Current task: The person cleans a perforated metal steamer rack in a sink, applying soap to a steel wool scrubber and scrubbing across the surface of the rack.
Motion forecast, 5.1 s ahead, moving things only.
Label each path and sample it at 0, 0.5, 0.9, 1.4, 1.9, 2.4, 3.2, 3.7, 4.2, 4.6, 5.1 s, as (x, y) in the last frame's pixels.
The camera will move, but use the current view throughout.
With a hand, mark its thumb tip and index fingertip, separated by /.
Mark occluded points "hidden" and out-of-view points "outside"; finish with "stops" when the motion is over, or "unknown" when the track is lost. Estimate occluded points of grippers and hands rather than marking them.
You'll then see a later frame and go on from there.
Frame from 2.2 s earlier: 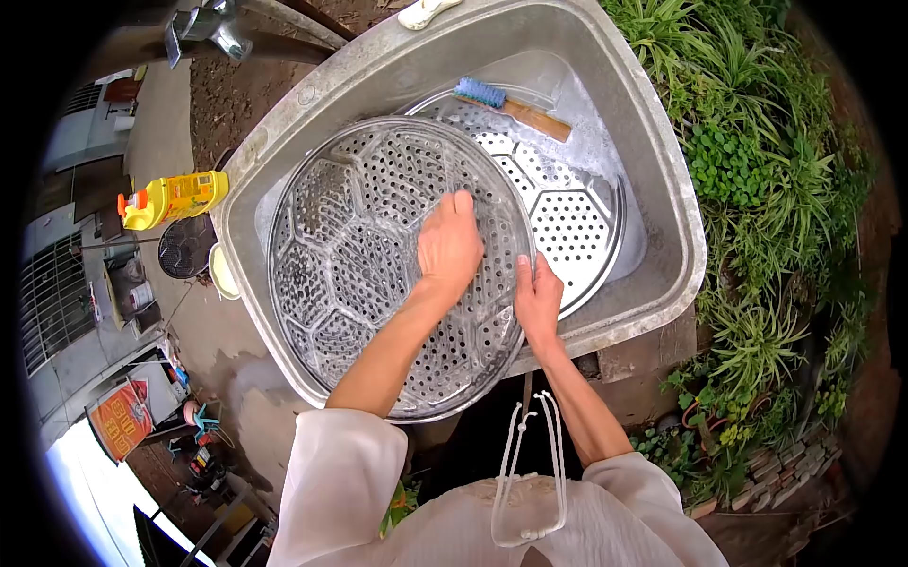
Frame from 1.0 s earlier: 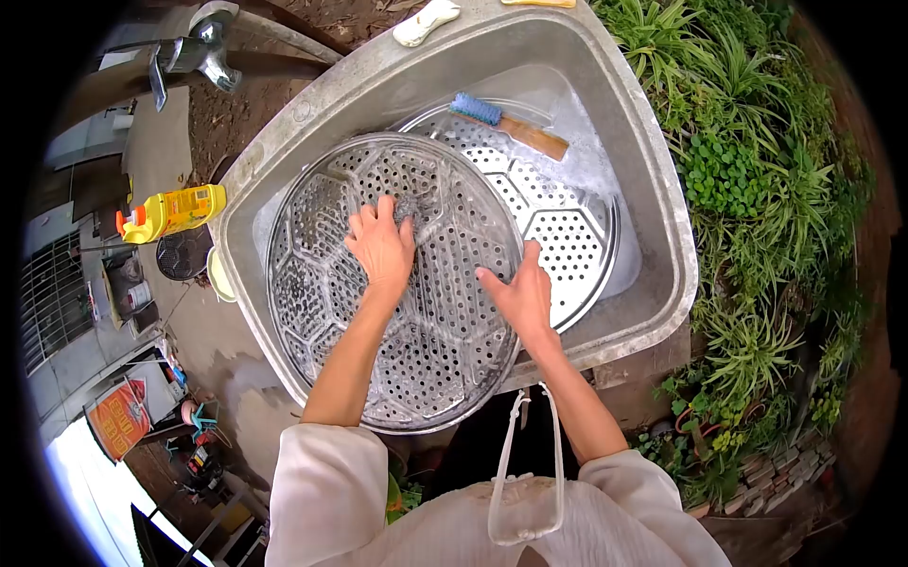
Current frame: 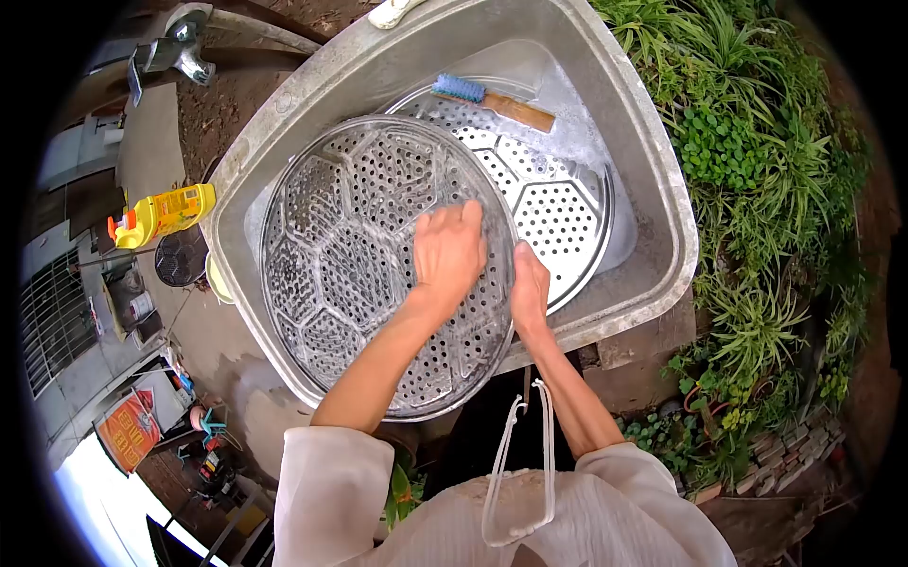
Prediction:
steel wool scrubber: (461, 211) (444, 207) (467, 219) (468, 223) (446, 215) (474, 194) (443, 179) (471, 179) (484, 208) (369, 250) (375, 295)
left hand: (477, 237)/(472, 225) (438, 218)/(444, 202) (462, 231)/(475, 220) (457, 226)/(471, 214) (445, 221)/(450, 209) (466, 204)/(474, 187) (437, 186)/(446, 171) (457, 184)/(473, 169) (469, 213)/(491, 200) (366, 260)/(372, 240) (368, 291)/(367, 286)
right hand: (525, 244)/(505, 256) (480, 270)/(507, 260) (483, 270)/(508, 254) (489, 267)/(511, 250) (487, 267)/(509, 253) (489, 265)/(509, 262) (491, 264)/(512, 263) (488, 268)/(508, 265) (492, 267)/(508, 262) (490, 265)/(507, 261) (494, 260)/(508, 255)

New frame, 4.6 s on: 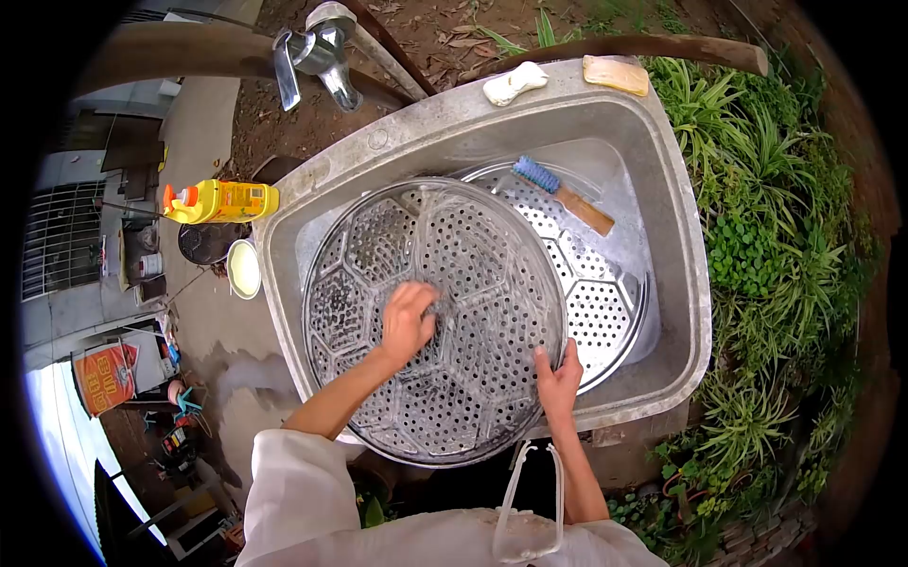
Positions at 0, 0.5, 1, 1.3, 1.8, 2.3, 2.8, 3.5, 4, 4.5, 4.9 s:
round perforated metal steamer rack: (434, 320) (430, 321) (438, 323) (443, 328) (446, 335) (445, 335) (440, 332) (444, 336) stops
steel wool scrubber: (431, 308) (424, 348) (502, 301) (490, 381) (529, 367) (488, 293) (463, 329) (510, 397) (491, 385) (483, 402) (457, 444)
left hand: (425, 316)/(436, 300) (417, 343)/(418, 338) (503, 313)/(505, 307) (527, 399)/(533, 394) (527, 382)/(541, 382) (486, 319)/(496, 302) (460, 336)/(460, 328) (514, 417)/(529, 410) (499, 404)/(514, 389) (499, 421)/(512, 409) (473, 450)/(477, 443)
right hand: (538, 347)/(551, 345) (542, 343)/(552, 340) (564, 335)/(549, 347) (574, 338)/(547, 340) (568, 338)/(548, 334) (541, 343)/(546, 333) (525, 348)/(551, 345) (551, 339)/(545, 333) (551, 338)/(544, 328) (552, 342)/(546, 329) (537, 345)/(544, 337)

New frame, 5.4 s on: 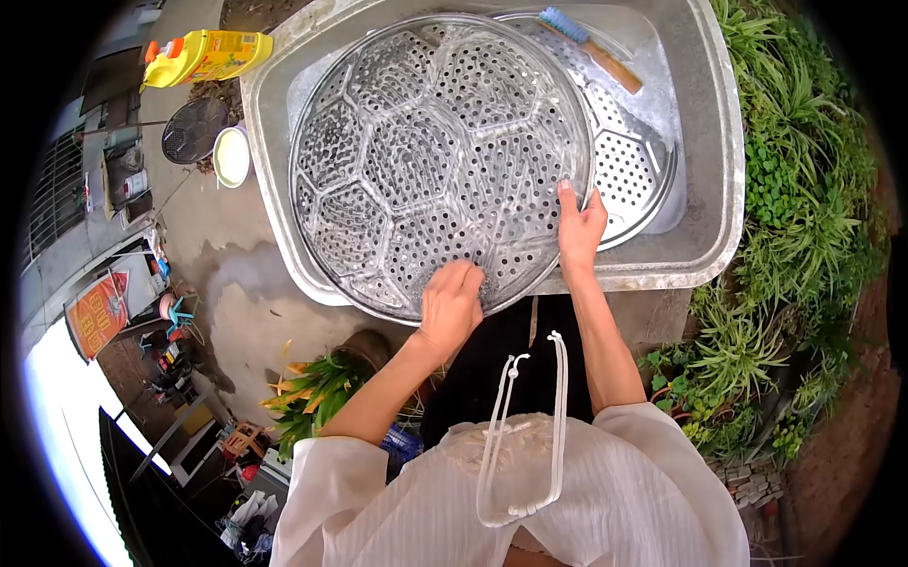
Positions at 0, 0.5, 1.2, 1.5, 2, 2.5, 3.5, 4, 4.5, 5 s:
round perforated metal steamer rack: (441, 169) (438, 168) (430, 166) (435, 163) (455, 154) (462, 154) (443, 153) (437, 151) (437, 151) (447, 151)
steel wool scrubber: (463, 279) (435, 196) (366, 200) (444, 227) (531, 200) (552, 139) (423, 75) (426, 158) (420, 152) (521, 97)
left hand: (466, 293)/(477, 277) (432, 209)/(435, 196) (375, 203)/(363, 188) (456, 241)/(454, 221) (533, 217)/(540, 213) (553, 153)/(558, 150) (429, 85)/(428, 79) (420, 171)/(419, 158) (421, 174)/(421, 159) (525, 108)/(526, 103)
right hand: (563, 185)/(566, 181) (564, 185)/(568, 183) (580, 184)/(569, 196) (584, 162)/(577, 161) (591, 172)/(573, 183) (595, 173)/(574, 186) (567, 179)/(568, 180) (570, 174)/(570, 176) (570, 177)/(570, 180) (587, 178)/(569, 191)

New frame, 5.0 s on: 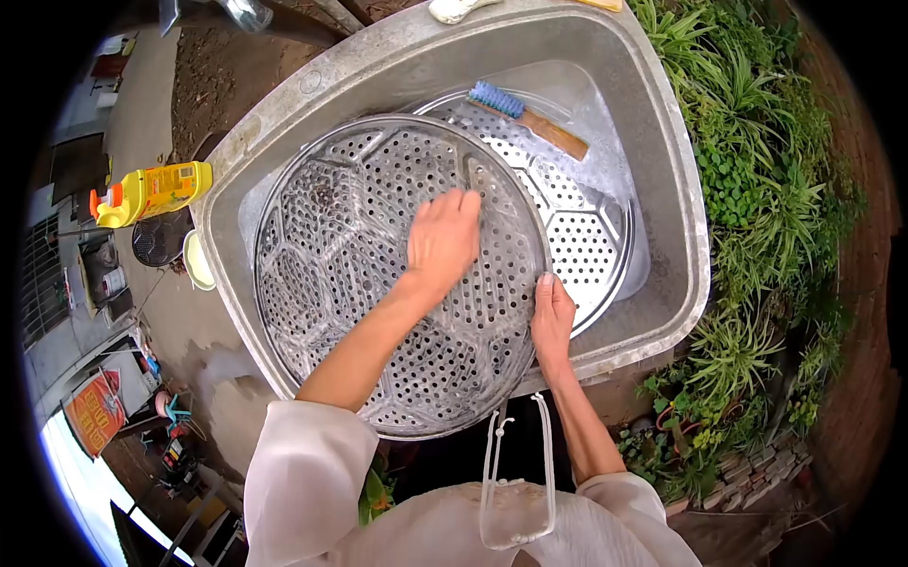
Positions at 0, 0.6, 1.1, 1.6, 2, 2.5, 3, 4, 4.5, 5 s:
round perforated metal steamer rack: (403, 276) (421, 281) (417, 278) (421, 273) (421, 273) (423, 273) (417, 279) (403, 272) stops
steel wool scrubber: (464, 207) (542, 271) (510, 230) (565, 256) (560, 249) (541, 199) (552, 281) (410, 129) (491, 186) (488, 211)
left hand: (470, 218)/(470, 214) (516, 239)/(531, 231) (490, 230)/(519, 224) (546, 252)/(570, 243) (542, 250)/(567, 243) (528, 201)/(544, 192) (541, 270)/(561, 266) (404, 139)/(423, 123) (472, 196)/(500, 184) (495, 231)/(528, 225)
right hand: (545, 275)/(530, 290) (530, 285)/(533, 287) (525, 288)/(533, 293) (528, 289)/(536, 291) (536, 284)/(539, 289) (537, 281)/(537, 285) (522, 304)/(525, 289) (537, 271)/(536, 282) stops

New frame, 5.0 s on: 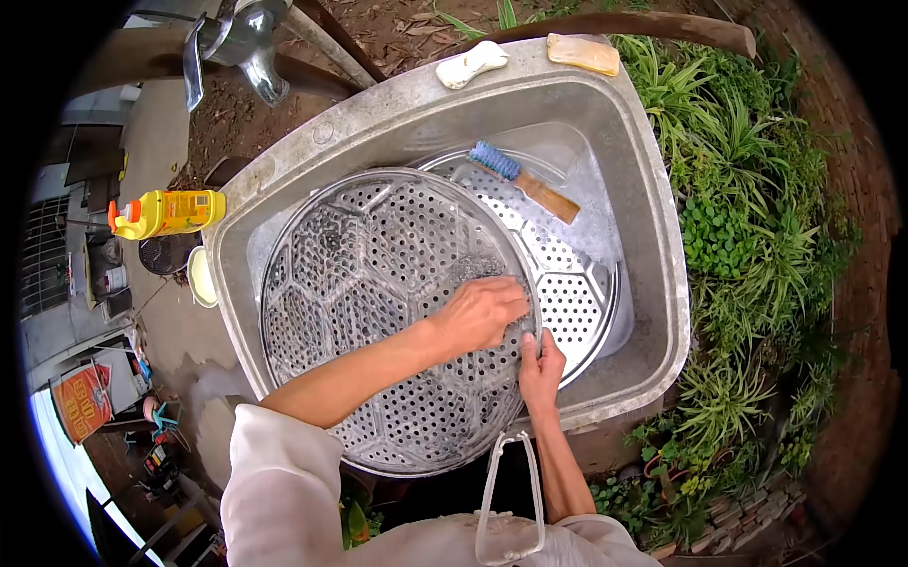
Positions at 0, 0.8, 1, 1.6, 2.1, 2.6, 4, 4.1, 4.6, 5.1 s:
steel wool scrubber: (480, 274) (339, 190) (411, 182) (392, 188) (386, 189) (406, 211) (378, 313) (346, 270) (329, 215) (394, 256)
left hand: (485, 292)/(516, 288) (336, 194)/(331, 181) (407, 193)/(419, 173) (389, 199)/(399, 180) (381, 197)/(386, 178) (414, 224)/(400, 220) (371, 303)/(363, 292) (350, 275)/(342, 267) (333, 220)/(323, 218) (397, 265)/(389, 259)
right hand: (526, 334)/(526, 349) (522, 338)/(520, 345) (522, 338)/(520, 349) (530, 336)/(523, 338) (529, 340)/(526, 354) (517, 333)/(518, 328) (526, 336)/(520, 348) (526, 336)/(521, 349) (527, 333)/(522, 345) (524, 337)/(516, 342)

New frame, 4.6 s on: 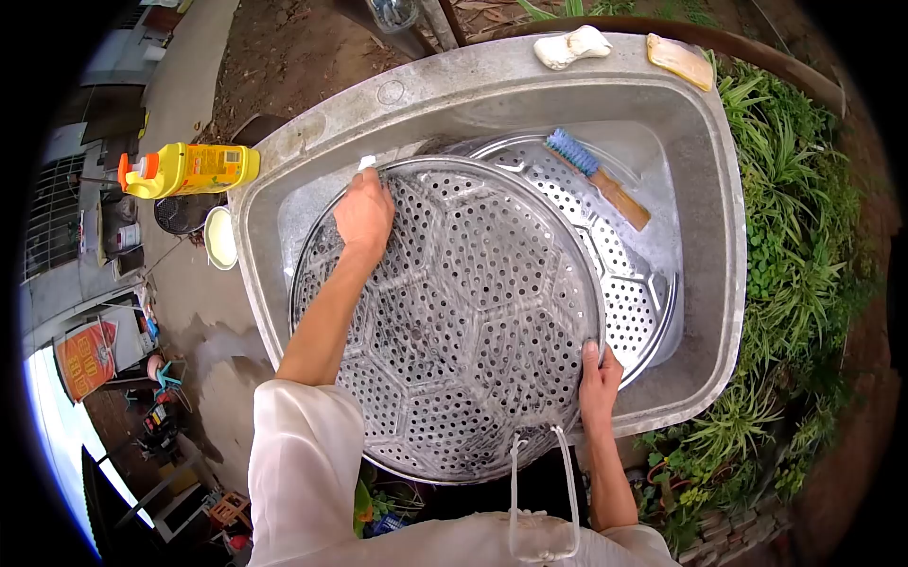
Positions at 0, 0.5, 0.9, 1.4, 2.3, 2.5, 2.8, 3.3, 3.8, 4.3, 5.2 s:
round perforated metal steamer rack: (447, 320) (449, 321) (457, 327) (469, 328) (479, 331) (482, 332) (483, 335) (482, 333) (481, 334) (485, 332) (470, 331)
steel wool scrubber: (383, 186) (459, 242) (528, 237) (502, 238) (538, 293) (556, 263) (553, 283) (573, 256) (546, 313) (585, 302) (560, 307)
left hand: (386, 192)/(375, 189) (461, 251)/(454, 244) (525, 246)/(525, 240) (495, 245)/(501, 243) (533, 312)/(551, 300) (544, 282)/(556, 277) (538, 297)/(556, 290) (559, 260)/(572, 244) (533, 318)/(545, 303) (563, 303)/(588, 294) (549, 323)/(571, 313)

